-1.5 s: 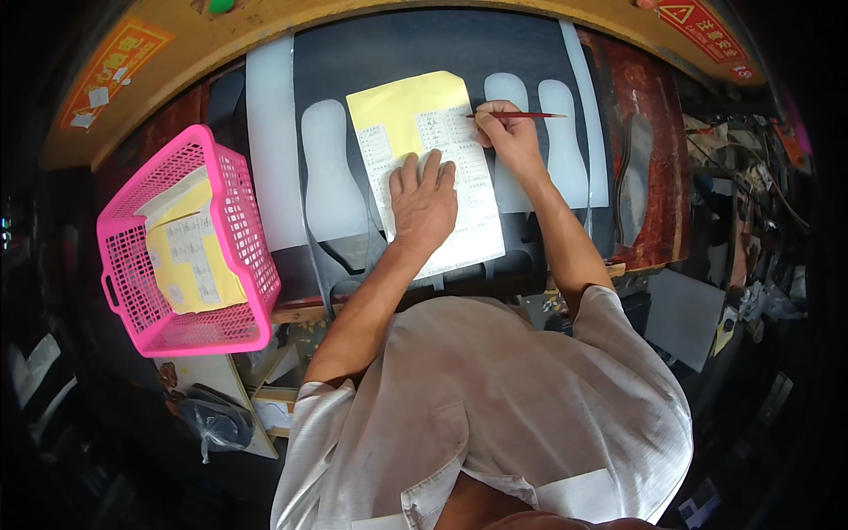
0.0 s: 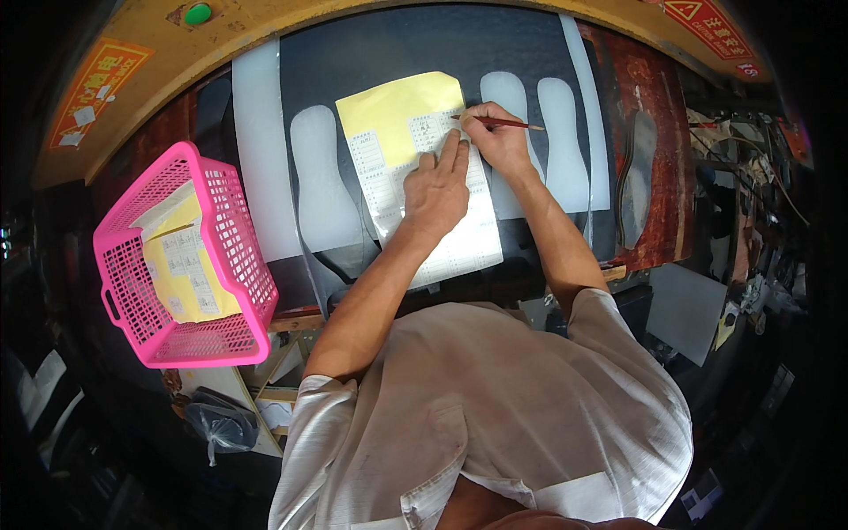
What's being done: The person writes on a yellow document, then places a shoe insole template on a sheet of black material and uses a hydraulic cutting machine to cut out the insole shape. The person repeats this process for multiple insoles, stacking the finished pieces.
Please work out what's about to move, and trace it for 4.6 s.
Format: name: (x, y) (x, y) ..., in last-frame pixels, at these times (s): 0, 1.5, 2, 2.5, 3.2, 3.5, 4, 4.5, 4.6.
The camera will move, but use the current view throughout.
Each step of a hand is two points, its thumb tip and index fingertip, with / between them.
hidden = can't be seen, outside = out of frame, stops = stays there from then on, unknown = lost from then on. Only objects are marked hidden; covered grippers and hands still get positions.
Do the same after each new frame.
red pen: (500, 122) (499, 123) (498, 123) (499, 123) (499, 123) (498, 123) (514, 113) (503, 121) (503, 122)

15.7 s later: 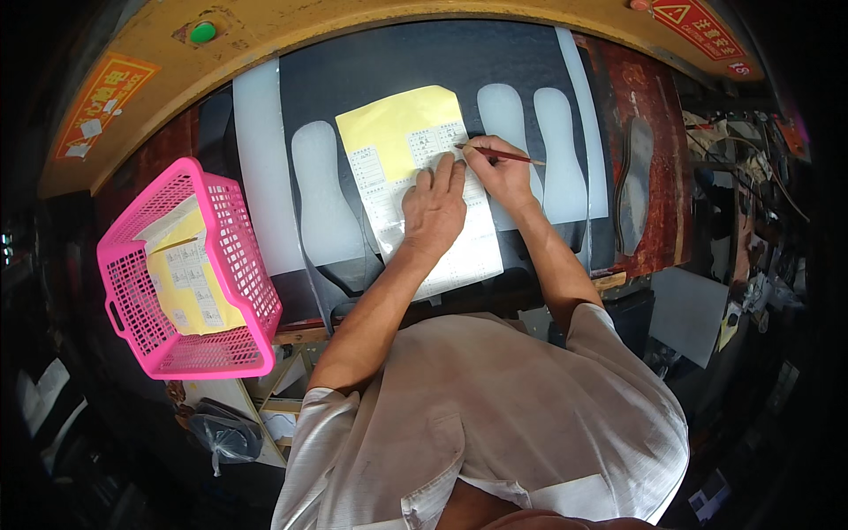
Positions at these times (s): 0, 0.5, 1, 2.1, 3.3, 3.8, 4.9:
red pen: (501, 154) (503, 154) (508, 151) (502, 153) (514, 157) (504, 158) (531, 140)
left hand: (452, 194)/(457, 165) (452, 194)/(457, 165) (450, 192)/(457, 166) (452, 194)/(459, 167) (451, 195)/(459, 168) (452, 193)/(459, 167) (438, 231)/(441, 207)
right hand: (467, 151)/(467, 146) (470, 148)/(469, 142) (473, 148)/(474, 148) (468, 150)/(469, 147) (476, 152)/(476, 149) (470, 155)/(471, 152) (502, 135)/(497, 136)

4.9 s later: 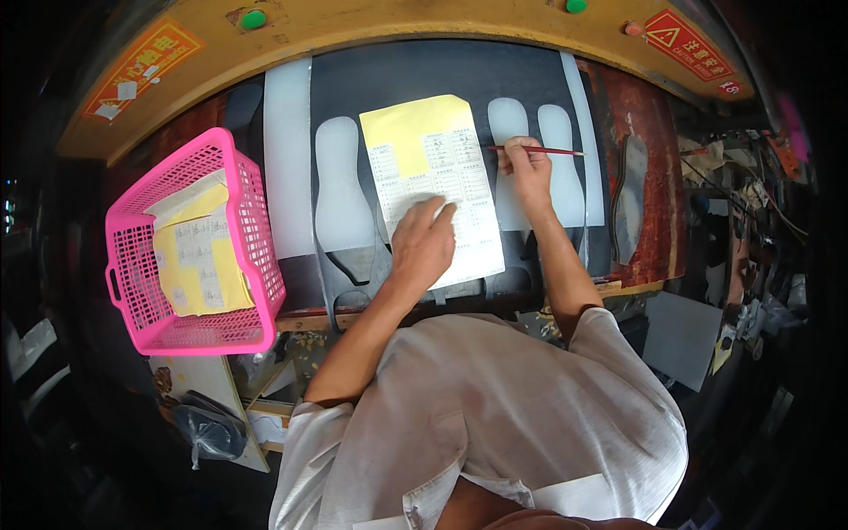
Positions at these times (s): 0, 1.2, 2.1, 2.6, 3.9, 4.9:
red pen: (534, 150) (432, 137) (432, 138) (428, 130) (455, 142) (537, 196)
white sticker label: (456, 147) (456, 147) (456, 147) (453, 154) (451, 156) (527, 200)
left hand: (445, 228)/(450, 205) (413, 169)/(411, 143) (412, 169)/(401, 140) (413, 169)/(403, 142) (412, 168)/(405, 142) (424, 237)/(395, 235)
right hand: (508, 144)/(503, 145) (439, 140)/(421, 138) (440, 140)/(422, 141) (436, 133)/(420, 132) (459, 147)/(453, 138) (514, 212)/(514, 210)

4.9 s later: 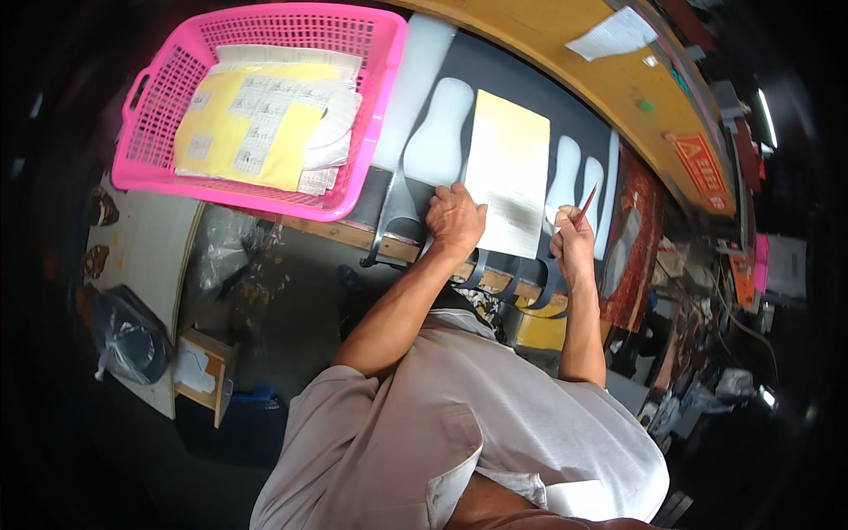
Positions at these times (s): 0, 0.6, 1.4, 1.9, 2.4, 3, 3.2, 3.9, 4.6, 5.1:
red pen: (583, 209) (585, 233) (469, 81) (139, 294) (132, 313) (137, 293) (137, 297) (153, 255) (176, 366) (199, 422)
yellow sheet of labels: (506, 172) (506, 172) (271, 122) (269, 87) (269, 87) (269, 87) (269, 87) (269, 87) (269, 87) hidden
white sticker label: (562, 216) (562, 238) (429, 117) (152, 332) (136, 338) (149, 339) (147, 341) (139, 403) (140, 467) (160, 475)
clear plastic bag of black insoles: (130, 337) (130, 337) (130, 337) (130, 337) (130, 337) (130, 337) (130, 337) (114, 340) (129, 451) (142, 469)
left hand: (482, 207)/(455, 196) (489, 197)/(475, 196) (301, 165)/(322, 172) (213, 332)/(225, 327) (153, 350)/(137, 346) (168, 347)/(146, 354) (171, 348)/(151, 356) (123, 352)/(122, 355) (133, 478)/(141, 483) (157, 484)/(160, 492)
right hand: (562, 214)/(561, 213) (565, 233)/(567, 227) (429, 114)/(429, 102) (150, 322)/(144, 307) (142, 323)/(136, 319) (140, 314)/(138, 316) (140, 315)/(139, 318) (160, 279)/(157, 280) (186, 375)/(189, 366) (203, 438)/(210, 435)

